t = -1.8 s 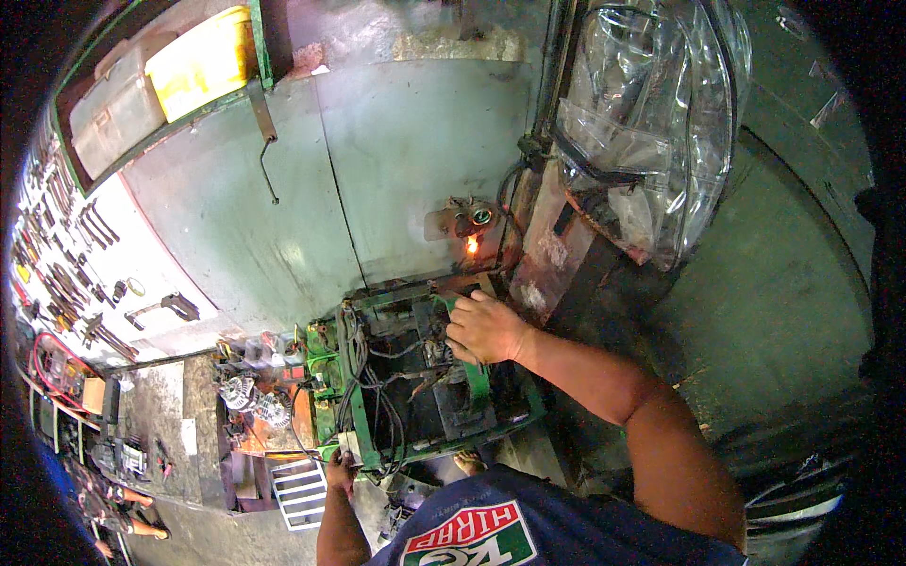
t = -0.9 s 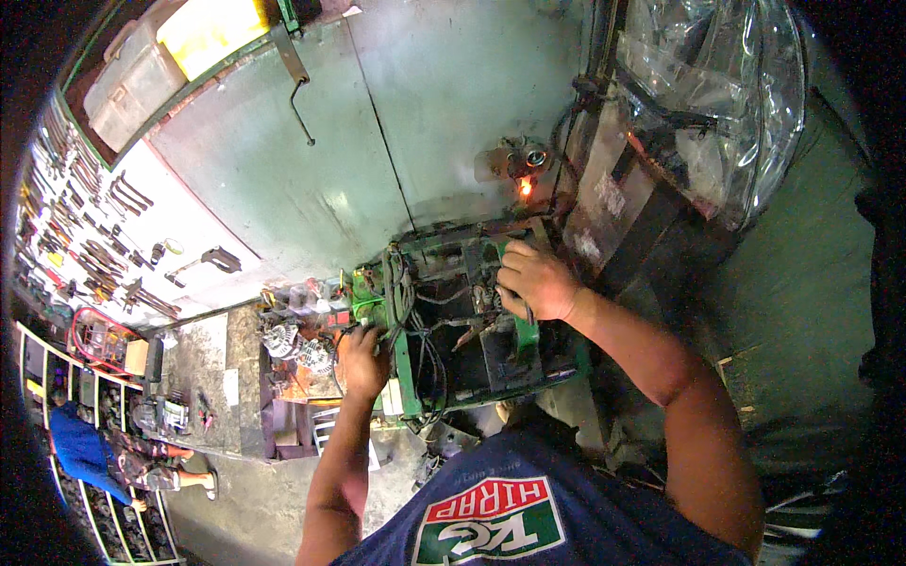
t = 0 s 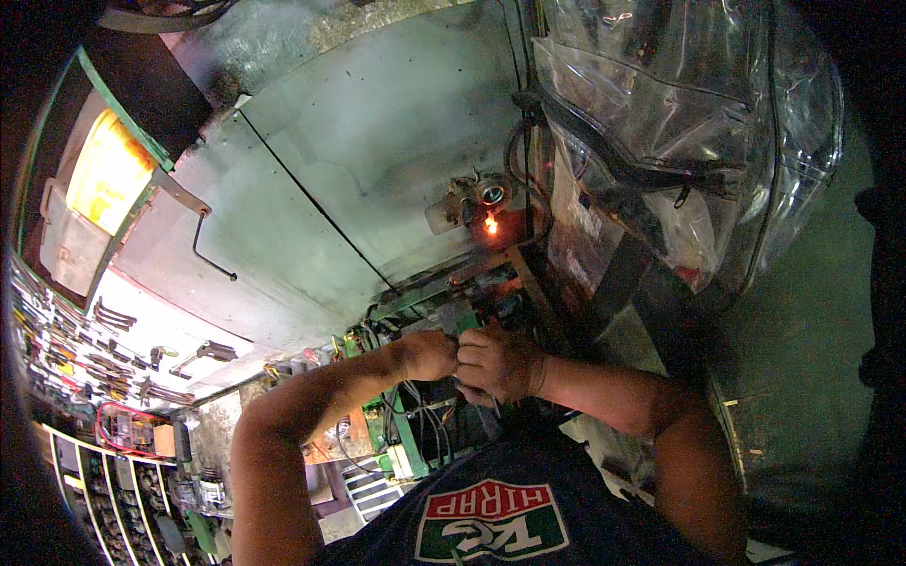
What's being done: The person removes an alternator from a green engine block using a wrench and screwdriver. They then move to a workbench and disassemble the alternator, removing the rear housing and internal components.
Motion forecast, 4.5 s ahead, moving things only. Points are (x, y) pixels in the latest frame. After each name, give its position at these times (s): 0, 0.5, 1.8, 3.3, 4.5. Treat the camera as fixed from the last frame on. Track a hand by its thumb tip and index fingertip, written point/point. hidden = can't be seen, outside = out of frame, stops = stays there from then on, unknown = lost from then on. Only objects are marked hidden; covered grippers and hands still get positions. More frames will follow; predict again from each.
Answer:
black cable with connector plug: (394, 360) (376, 348) (378, 374) (354, 405) (387, 437)
green metal lever: (469, 328) (471, 329) (478, 357) (486, 366) (489, 371)
left hand: (448, 368)/(440, 366) (391, 350)/(384, 343) (392, 372)/(383, 357) (339, 410)/(354, 396) (397, 427)/(393, 420)
right hand: (464, 389)/(469, 377) (463, 387)/(470, 377) (471, 376)/(480, 365) (478, 369)/(482, 358) (474, 363)/(483, 352)

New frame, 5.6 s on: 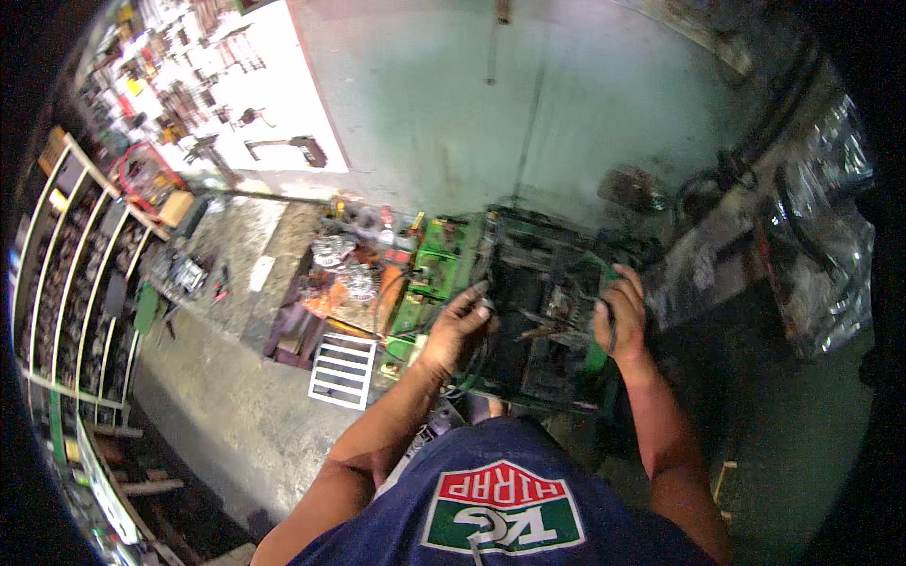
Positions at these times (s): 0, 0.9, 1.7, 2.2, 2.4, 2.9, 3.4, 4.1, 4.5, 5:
black cable with connector plug: (484, 303) (561, 295) (510, 273) (507, 275) (512, 271) hidden hidden (536, 283) stops
green metal lever: (600, 318) (604, 308) (605, 306) (606, 304) (607, 304) (610, 270) (604, 305) (603, 329) stops
left hand: (485, 309)/(489, 290) (556, 296)/(571, 288) (555, 301)/(550, 292) (544, 311)/(543, 305) (551, 313)/(550, 306) (536, 318)/(537, 312) (541, 310)/(546, 286) (413, 362)/(408, 358) (422, 365)/(409, 356) (427, 364)/(415, 352)
right hand: (598, 302)/(603, 295) (591, 308)/(598, 302) (592, 308)/(599, 302) (588, 311)/(595, 301) (584, 312)/(591, 301) (577, 319)/(585, 308) (597, 330)/(589, 305) (572, 299)/(574, 296) (578, 306)/(580, 296) (582, 301)/(578, 300)

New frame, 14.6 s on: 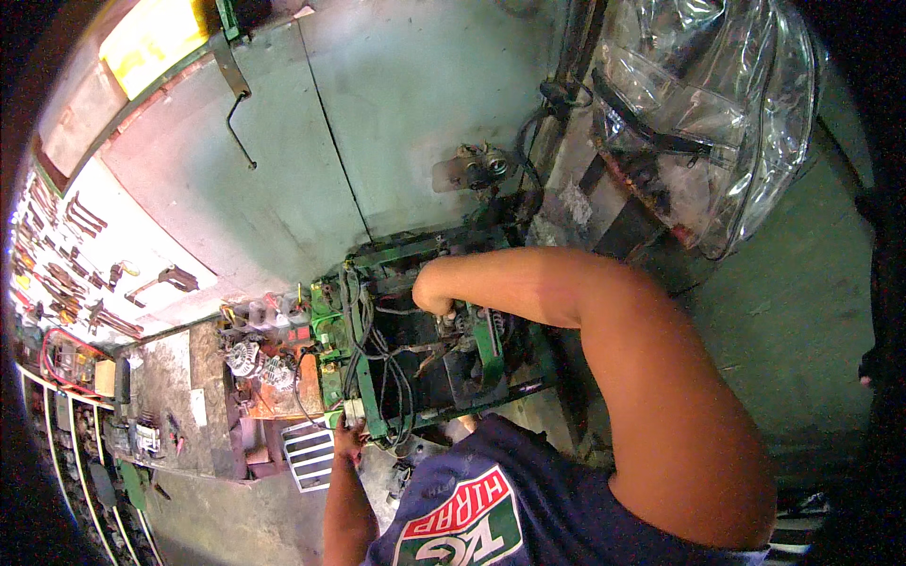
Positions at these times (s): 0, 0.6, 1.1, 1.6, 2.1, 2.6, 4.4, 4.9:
jumper clamp with black cable: (432, 355) (372, 339) (317, 323) (266, 203) (264, 186) (260, 195) stops
green metal lever: (487, 342) (487, 342) (487, 342) (487, 342) (487, 342) (487, 342) hidden (468, 338)
left hand: (362, 421)/(345, 411) (413, 373)/(409, 338) (328, 337)/(305, 316) (289, 209)/(278, 222) (286, 192)/(275, 201) (444, 332)/(440, 304) (513, 307)/(511, 301) (461, 330)/(470, 293)
right hand: (454, 317)/(446, 305) (387, 265)/(398, 250) (418, 293)/(430, 276) (418, 294)/(433, 277) (414, 293)/(430, 277) (423, 259)/(426, 255) (471, 240)/(475, 241) (516, 352)/(511, 352)

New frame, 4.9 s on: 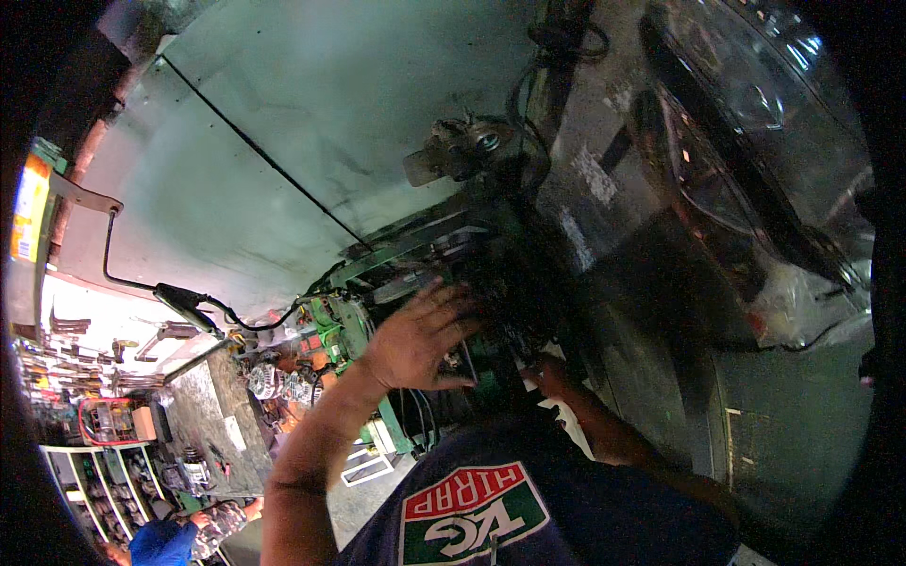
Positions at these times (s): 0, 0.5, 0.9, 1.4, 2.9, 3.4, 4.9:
gray alternator: hidden hidden hidden (545, 300) (497, 474) (388, 541) outside
green metal lever: (481, 354) (461, 314) (469, 303) (478, 321) hidden hidden hidden
left hand: (468, 373)/(474, 328) (490, 354)/(466, 317) (498, 368)/(455, 332) (399, 503)/(397, 509) (505, 548)/(412, 451) outside/(361, 505) outside
right hand: (538, 342)/(532, 338) (503, 300)/(491, 297) (511, 285)/(490, 282) (570, 276)/(557, 274) (633, 433)/(512, 382) outside/(337, 542) outside

